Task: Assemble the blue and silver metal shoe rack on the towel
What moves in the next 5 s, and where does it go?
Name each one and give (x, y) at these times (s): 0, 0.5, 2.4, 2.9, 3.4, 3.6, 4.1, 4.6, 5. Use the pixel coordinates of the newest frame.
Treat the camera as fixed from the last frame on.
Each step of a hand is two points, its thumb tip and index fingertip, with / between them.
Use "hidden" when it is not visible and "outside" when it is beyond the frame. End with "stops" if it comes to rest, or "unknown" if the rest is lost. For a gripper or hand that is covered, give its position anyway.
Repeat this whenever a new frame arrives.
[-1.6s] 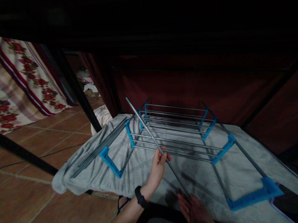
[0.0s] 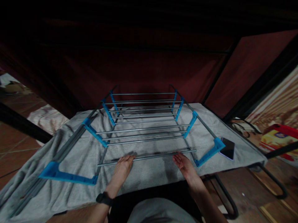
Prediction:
silver metal rod: (149, 157) (149, 158) (145, 162) (140, 159) (131, 141) (127, 126) (149, 148) (153, 161) (154, 163)
left hand: (131, 162)/(135, 158) (116, 165)/(119, 162) (112, 162)/(113, 160) (121, 156)/(121, 154) (142, 148)/(143, 144) (134, 143)/(135, 137) (142, 155)/(146, 149) (144, 167)/(147, 165) (139, 169)/(143, 168)

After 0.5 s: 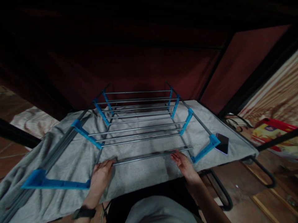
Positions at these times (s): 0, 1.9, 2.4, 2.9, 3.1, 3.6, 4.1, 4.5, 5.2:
silver metal rod: (146, 157) (142, 162) (135, 160) (126, 142) (120, 127) (145, 147) (150, 160) (151, 162) (146, 161)
left hand: (111, 167)/(115, 163) (107, 165)/(107, 163) (115, 158)/(116, 156) (137, 149)/(138, 145) (129, 145)/(130, 138) (138, 155)/(142, 149) (141, 167)/(144, 165) (136, 169)/(139, 168) (118, 171)/(123, 168)

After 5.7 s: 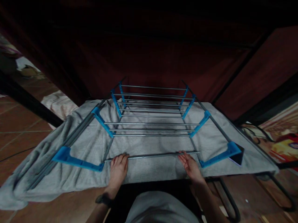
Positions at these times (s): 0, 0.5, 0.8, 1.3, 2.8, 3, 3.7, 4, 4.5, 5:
silver metal rod: (153, 156) (151, 156) (152, 156) (154, 156) (153, 157) (151, 161) (153, 167) (159, 167) (154, 169) (108, 192)
left hand: (126, 161)/(129, 156) (125, 161)/(128, 155) (123, 163)/(128, 155) (125, 162)/(128, 158) (123, 165)/(126, 158) (118, 168)/(122, 161) (113, 170)/(118, 161) (111, 167)/(107, 163) (136, 168)/(136, 160) (108, 195)/(114, 171)
right hand: (185, 153)/(185, 153) (184, 153)/(183, 153) (184, 154)/(183, 154) (182, 154)/(183, 153) (182, 153)/(184, 155) (181, 157)/(183, 158) (191, 169)/(191, 169) (192, 172)/(193, 170) (187, 178)/(189, 173) (168, 198)/(168, 209)

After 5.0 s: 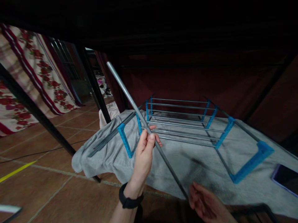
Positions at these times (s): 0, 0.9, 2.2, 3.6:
silver metal rod: (153, 138) (161, 161) (170, 163) (176, 169)
left hand: (154, 136)/(156, 129) (173, 162)/(176, 158) (169, 164)/(171, 164) (160, 167)/(163, 166)
right hand: (190, 185)/(190, 194) (201, 159)/(200, 158) (211, 171)/(214, 173) (214, 176)/(214, 172)

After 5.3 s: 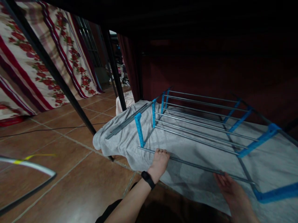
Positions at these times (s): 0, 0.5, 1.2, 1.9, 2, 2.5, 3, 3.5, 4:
silver metal rod: (186, 163) (182, 159) (183, 157) (200, 159) (202, 159) (206, 156) (197, 154) (192, 152) (186, 150)
left hand: (166, 158)/(168, 158) (159, 152)/(163, 153) (164, 152)/(165, 152) (168, 152)/(169, 153) (166, 149)/(166, 150) (160, 140)/(153, 134) (160, 138)/(160, 138) (160, 139)/(160, 138) (171, 145)/(171, 143)
right hand: (224, 175)/(226, 176) (223, 169)/(226, 172) (227, 169)/(230, 171) (231, 166)/(233, 167) (232, 167)/(235, 168) (230, 168)/(232, 166) (218, 163)/(218, 161) (226, 165)/(227, 163) (223, 164)/(224, 163)

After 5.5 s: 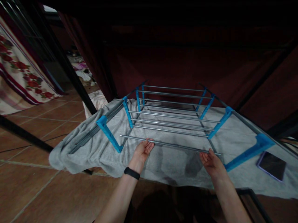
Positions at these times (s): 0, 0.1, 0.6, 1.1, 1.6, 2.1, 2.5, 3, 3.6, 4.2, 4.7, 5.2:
silver metal rod: (168, 144) (169, 145) (167, 146) (171, 145) (177, 145) (177, 147) (177, 149) (178, 150) (174, 150) (169, 151) stops
left hand: (149, 141)/(148, 140) (149, 141)/(148, 140) (149, 141)/(147, 141) (145, 139)/(140, 140) (155, 143)/(156, 144) (152, 147)/(157, 143) (152, 150)/(156, 149) (155, 150)/(158, 150) (149, 152)/(156, 149) (151, 152)/(154, 150) (159, 154)/(160, 153) (161, 155)/(159, 154)
right hand: (208, 151)/(209, 152) (208, 151)/(209, 152) (210, 154)/(210, 153) (214, 157)/(213, 152) (201, 153)/(200, 149) (201, 152)/(201, 150) (202, 153)/(201, 150) (201, 153)/(201, 150) (205, 152)/(205, 149) (209, 150)/(211, 150) (209, 149)/(209, 149) (220, 149)/(215, 150)

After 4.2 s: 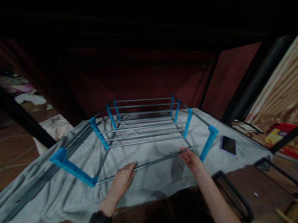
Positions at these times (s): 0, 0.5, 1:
left hand: (133, 172)/(136, 168) (140, 171)/(142, 169) (142, 172)/(141, 171)
right hand: (185, 149)/(186, 149) (184, 149)/(184, 149) (191, 147)/(188, 149)

